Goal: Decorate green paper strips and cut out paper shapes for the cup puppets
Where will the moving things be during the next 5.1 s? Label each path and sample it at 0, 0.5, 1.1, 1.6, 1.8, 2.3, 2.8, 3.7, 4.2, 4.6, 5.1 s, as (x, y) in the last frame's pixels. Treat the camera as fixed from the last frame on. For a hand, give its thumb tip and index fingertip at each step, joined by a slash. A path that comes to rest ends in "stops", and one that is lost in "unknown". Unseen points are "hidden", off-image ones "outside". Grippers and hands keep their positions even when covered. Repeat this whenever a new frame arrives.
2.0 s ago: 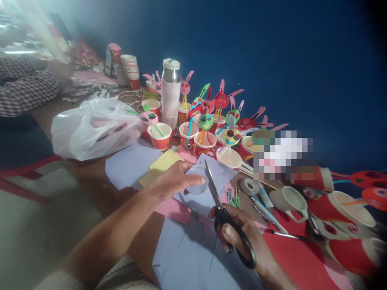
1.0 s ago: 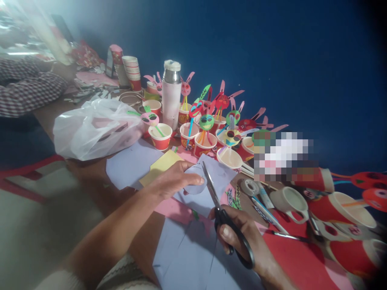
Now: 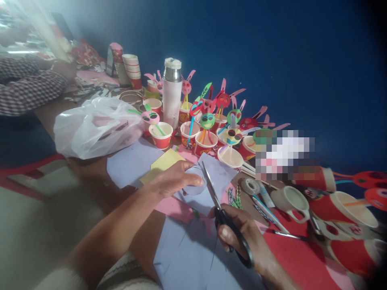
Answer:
left hand: (202, 182)/(197, 182) (201, 181)/(194, 174) (211, 176)/(205, 183) (207, 178)/(204, 182) (207, 179)/(204, 183) (206, 179)/(204, 183) (205, 179)/(204, 182) (205, 184)/(204, 185) (204, 184)/(204, 185) (204, 183)/(204, 184) (207, 177)/(204, 179)

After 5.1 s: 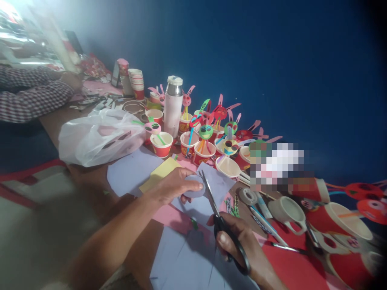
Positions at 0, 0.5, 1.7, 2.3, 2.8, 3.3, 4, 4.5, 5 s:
left hand: (205, 187)/(203, 189) (203, 191)/(203, 191) (204, 189)/(202, 189) (203, 189)/(203, 187) (204, 195)/(204, 192) unknown
right hand: (217, 234)/(209, 232) (216, 235)/(209, 234) (216, 235)/(209, 234) (218, 236)/(212, 236) (214, 239)/(222, 241) (214, 237)/(221, 241) (219, 231)/(212, 230) (216, 233)/(212, 233) (217, 236)/(212, 235)

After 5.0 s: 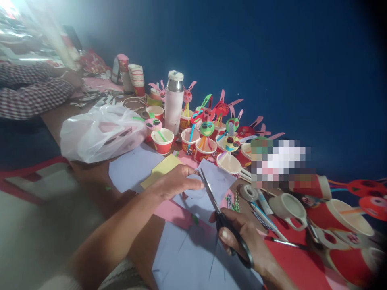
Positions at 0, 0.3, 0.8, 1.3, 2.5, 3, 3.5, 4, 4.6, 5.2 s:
black-handled scissors: (220, 216) (220, 216) (228, 209) (233, 200) (255, 197) (252, 199) (239, 213) (242, 234) (214, 255) (203, 281)
round lavender paper cutout: (194, 185) (194, 185) (196, 184) (202, 178) (222, 201) (225, 208) (221, 222) (227, 233) (234, 246) (234, 246)
left hand: (204, 186)/(205, 186) (204, 186)/(205, 187) (208, 184)/(203, 184) (210, 175)/(205, 176) (224, 189)/(217, 197) (229, 203)/(220, 202) (195, 187)/(193, 191) (194, 197)/(195, 200) (154, 177)/(151, 178) (178, 223)/(191, 228)
right hand: (218, 230)/(213, 230) (219, 232)/(217, 234) (227, 219)/(219, 220) (233, 208)/(221, 209) (235, 202)/(240, 192) (232, 210)/(238, 196) (237, 229)/(231, 216) (244, 248)/(242, 231) (228, 275)/(219, 245) outside/(211, 274)

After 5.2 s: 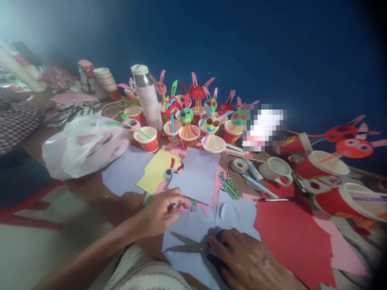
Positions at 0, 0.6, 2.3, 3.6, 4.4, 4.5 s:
black-handled scissors: (206, 249) (206, 255) (197, 253) stops
left hand: (175, 209)/(188, 210) (188, 200)/(190, 207) (156, 214)/(160, 222) (119, 212)/(127, 201) unknown
right hand: (224, 259)/(212, 242) (224, 256)/(214, 247) (209, 252)/(207, 258) (213, 243)/(210, 247) (213, 238)/(211, 244) (213, 237)/(211, 243)

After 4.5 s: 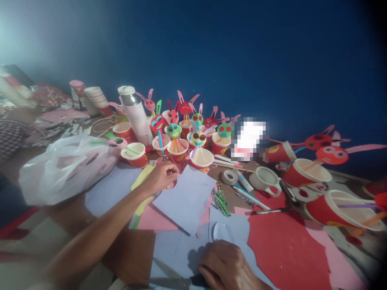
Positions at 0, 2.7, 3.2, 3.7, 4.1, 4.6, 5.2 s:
black-handled scissors: (184, 282) (212, 223) (221, 244) stops
notched lavender paper sheet: hidden hidden hidden hidden (159, 215) (162, 194) (162, 194)
small green paper strip: hidden (179, 212) (192, 215) (208, 218) (207, 217) (201, 214) (200, 214)
right hand: (202, 265)/(202, 272) (215, 225)/(216, 223) (178, 209)/(178, 210) (209, 205)/(209, 212) (209, 205)/(209, 212) (207, 206)/(205, 211) (201, 207)/(197, 210)

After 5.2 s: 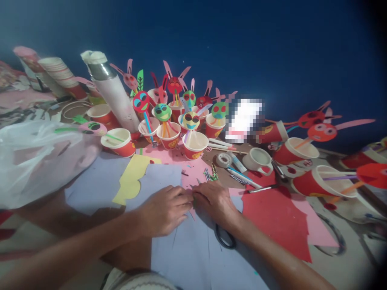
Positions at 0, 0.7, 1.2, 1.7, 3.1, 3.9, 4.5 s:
black and silver pen: (260, 189) (260, 189) (260, 189) (260, 187) (239, 196) (253, 220) (244, 206)
left hand: (186, 216)/(193, 210) (193, 225)/(196, 210) (189, 222)/(196, 209) stops
right hand: (196, 192)/(192, 195) (265, 163)/(259, 158) (274, 185)/(265, 180) (268, 187)/(263, 186) (216, 191)/(216, 191) (236, 196)/(225, 190) (248, 181)/(246, 177)

